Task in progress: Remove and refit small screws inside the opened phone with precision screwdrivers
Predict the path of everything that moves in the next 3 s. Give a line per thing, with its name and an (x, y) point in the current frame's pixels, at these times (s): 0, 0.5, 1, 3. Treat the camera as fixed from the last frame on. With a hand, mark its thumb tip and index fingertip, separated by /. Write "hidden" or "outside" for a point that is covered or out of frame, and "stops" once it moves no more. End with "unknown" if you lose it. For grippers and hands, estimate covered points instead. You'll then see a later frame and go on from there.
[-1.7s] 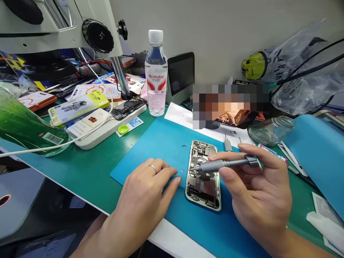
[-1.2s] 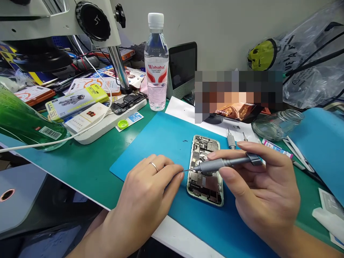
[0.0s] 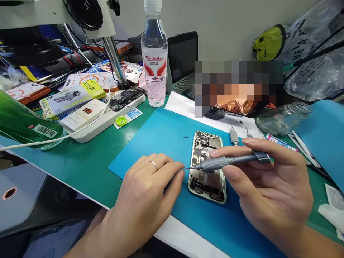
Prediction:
left hand: (179, 168)/(185, 170) (178, 168)/(184, 171) (179, 168)/(185, 172) (205, 197)/(201, 169)
right hand: (221, 163)/(248, 143) (220, 163)/(247, 142) (219, 164)/(247, 142) (218, 169)/(232, 139)

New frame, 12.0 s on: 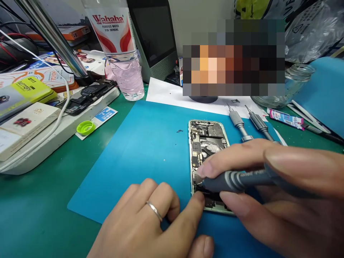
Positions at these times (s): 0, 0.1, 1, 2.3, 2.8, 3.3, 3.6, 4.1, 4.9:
dark gray precision screwdriver: hidden (248, 180) hidden (241, 176) (235, 167) (243, 168) hidden hidden (240, 146)

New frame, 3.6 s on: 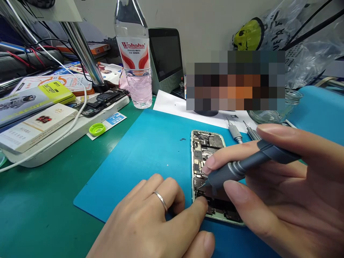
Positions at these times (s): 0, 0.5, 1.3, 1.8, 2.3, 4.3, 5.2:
dark gray precision screwdriver: (245, 166) (258, 163) (237, 153) (241, 151) (247, 149) (326, 125) outside
left hand: (200, 224)/(205, 209) (188, 206)/(202, 192) (173, 188)/(171, 158) (194, 218)/(216, 188) (199, 225)/(208, 183) outside/(234, 238) outside/(278, 248)

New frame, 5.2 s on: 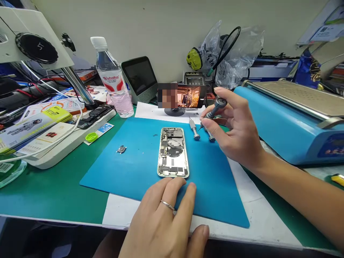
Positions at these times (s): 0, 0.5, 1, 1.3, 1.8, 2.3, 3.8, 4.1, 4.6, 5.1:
dark gray precision screwdriver: (213, 113) (211, 110) (211, 129) (211, 136) (208, 133) stops
silver-gray precision screwdriver: (193, 128) (193, 128) (193, 128) (193, 128) (193, 128) (193, 128) (200, 130) (195, 132) (194, 133) (201, 129)
left hand: (208, 217)/(198, 180) (199, 228)/(190, 185) unknown
right hand: (202, 122)/(209, 91) (204, 118)/(206, 99) (205, 127)/(195, 133) (206, 128)/(196, 132) (206, 128)/(194, 130) (201, 128)/(190, 130) (196, 133)/(189, 130) (196, 131)/(192, 113) (191, 142)/(193, 107) (198, 136)/(198, 107)

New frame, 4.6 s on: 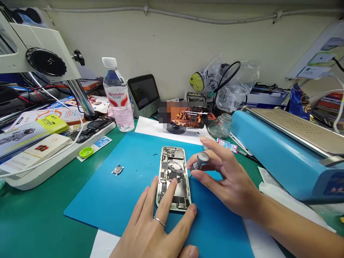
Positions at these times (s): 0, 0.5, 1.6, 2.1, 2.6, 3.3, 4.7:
silver-gray precision screwdriver: (198, 163) (206, 159) (182, 176) (183, 177) (179, 172) hidden (178, 174)
left hand: (183, 238)/(198, 204) (177, 237)/(193, 206) (165, 225)/(184, 203) unknown
right hand: (194, 170)/(198, 137) (201, 165)/(205, 138) (179, 184)/(170, 153) (182, 187)/(177, 155) (177, 182)/(173, 151) (164, 198)/(146, 175) (179, 186)/(171, 152)

